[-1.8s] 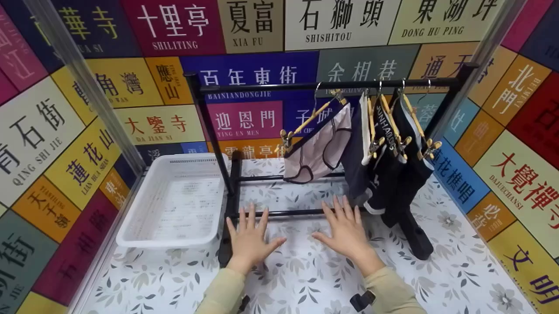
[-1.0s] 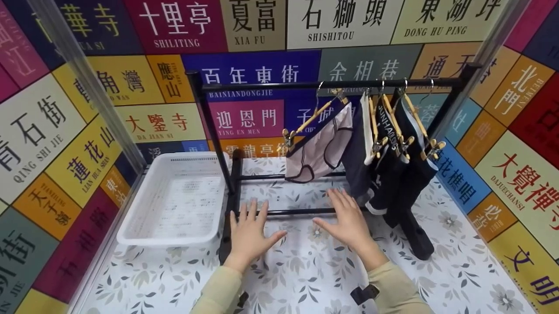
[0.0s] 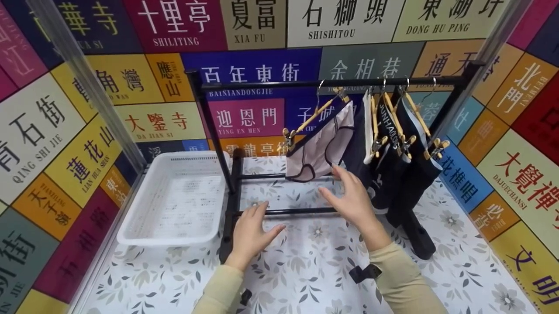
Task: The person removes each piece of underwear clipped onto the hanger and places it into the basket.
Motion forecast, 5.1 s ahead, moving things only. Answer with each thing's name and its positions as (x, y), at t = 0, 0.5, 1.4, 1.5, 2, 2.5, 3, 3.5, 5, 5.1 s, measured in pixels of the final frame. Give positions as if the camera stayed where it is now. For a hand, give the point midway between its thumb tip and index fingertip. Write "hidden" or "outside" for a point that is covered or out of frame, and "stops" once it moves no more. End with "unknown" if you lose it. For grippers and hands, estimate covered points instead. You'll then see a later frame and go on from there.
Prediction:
pink underwear with dark trim: (321, 149) (321, 149) (321, 149) (321, 149) (321, 149) (315, 158) (321, 162) (324, 163) (315, 184) (314, 189)
wooden clip hanger: (316, 114) (316, 114) (316, 114) (316, 114) (317, 113) (320, 114) (325, 121) (326, 123) (320, 158) (318, 163)
left hand: (281, 208) (285, 209) (288, 205) (288, 205) (288, 205) (288, 207) (289, 207) (289, 207) (275, 168) (274, 168)
right hand: (332, 172) (331, 150) (321, 126) (319, 124) (310, 118) (308, 122) (326, 121) (328, 123) (328, 162) (325, 167)

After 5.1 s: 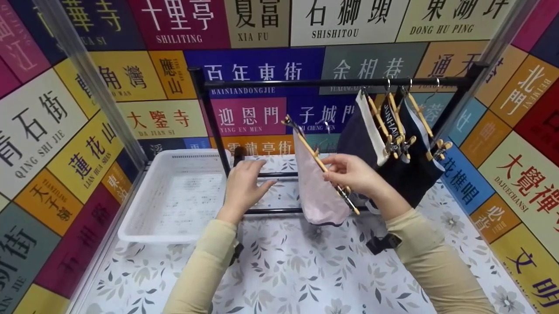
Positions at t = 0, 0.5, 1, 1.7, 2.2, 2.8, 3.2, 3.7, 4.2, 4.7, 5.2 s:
pink underwear with dark trim: (317, 188) (308, 206) (305, 213) (304, 216) (304, 220) (304, 213) (302, 209) (298, 214) (299, 219) (298, 224) (296, 226)
wooden clip hanger: (320, 162) (309, 186) (301, 193) (298, 199) (297, 199) (301, 190) (303, 185) (302, 190) (301, 194) (299, 201) (298, 202)
left hand: (276, 166) (268, 161) (263, 159) (260, 162) (261, 165) (261, 166) (260, 167) (260, 176) (260, 184) (259, 194) (258, 196)
right hand: (327, 167) (317, 189) (311, 198) (310, 203) (313, 204) (322, 193) (326, 186) (325, 187) (323, 191) (322, 195) (320, 197)

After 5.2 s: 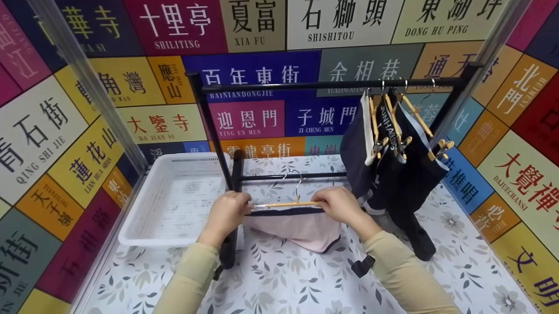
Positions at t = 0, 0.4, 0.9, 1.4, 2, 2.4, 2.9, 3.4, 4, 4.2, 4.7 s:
wooden clip hanger: (296, 204) (295, 205) (295, 206) (295, 205) (295, 204) (295, 204) (294, 204) (294, 204) (292, 204) (290, 204) (283, 205)
left hand: (257, 199) (255, 199) (255, 201) (257, 198) (267, 196) (271, 198) (268, 199) (267, 200) (264, 201) (264, 201) (257, 203)

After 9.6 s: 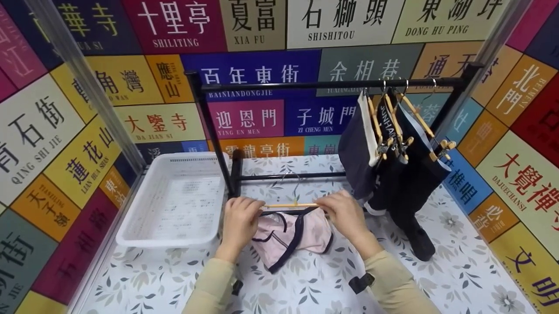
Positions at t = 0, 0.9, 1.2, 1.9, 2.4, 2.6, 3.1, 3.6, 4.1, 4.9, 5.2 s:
pink underwear with dark trim: (290, 237) (290, 237) (290, 237) (297, 232) (296, 232) (296, 232) (296, 234) (297, 235) (295, 233) (275, 228) (265, 222)
wooden clip hanger: (293, 205) (310, 186) (316, 184) (325, 183) (327, 184) (326, 185) (325, 187) (325, 188) (324, 188) (318, 188) (317, 188)
left hand: (268, 201) (287, 225) (292, 230) (298, 232) (296, 238) (294, 241) (290, 241) (285, 239) (281, 231) (265, 215) (258, 205)
right hand: (323, 199) (339, 185) (345, 182) (355, 183) (355, 184) (355, 186) (353, 187) (354, 188) (353, 188) (347, 186) (346, 186)

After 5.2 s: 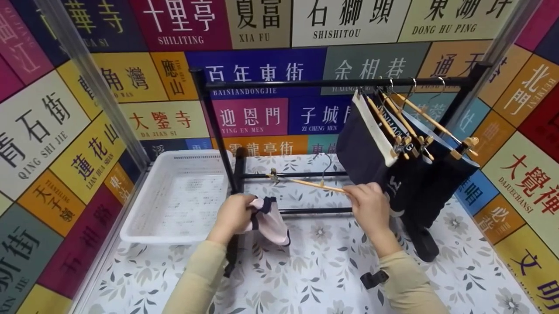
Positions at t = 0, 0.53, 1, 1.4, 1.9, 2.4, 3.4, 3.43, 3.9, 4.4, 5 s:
pink underwear with dark trim: (268, 220) (248, 206) (227, 192) (209, 189) (199, 197) (196, 217) (189, 212) stops
wooden clip hanger: (321, 187) (321, 183) (321, 178) (321, 173) (322, 170) (321, 169) (319, 160) (319, 159) (318, 151) (317, 144) (316, 137)
left hand: (262, 203) (241, 189) (215, 179) (197, 175) (186, 183) (191, 199) (207, 210) (207, 210) (206, 213) (208, 214) (216, 209)
right hand: (349, 186) (350, 183) (350, 178) (350, 172) (351, 170) (350, 170) (349, 159) (348, 158) (349, 150) (348, 144) (347, 137)

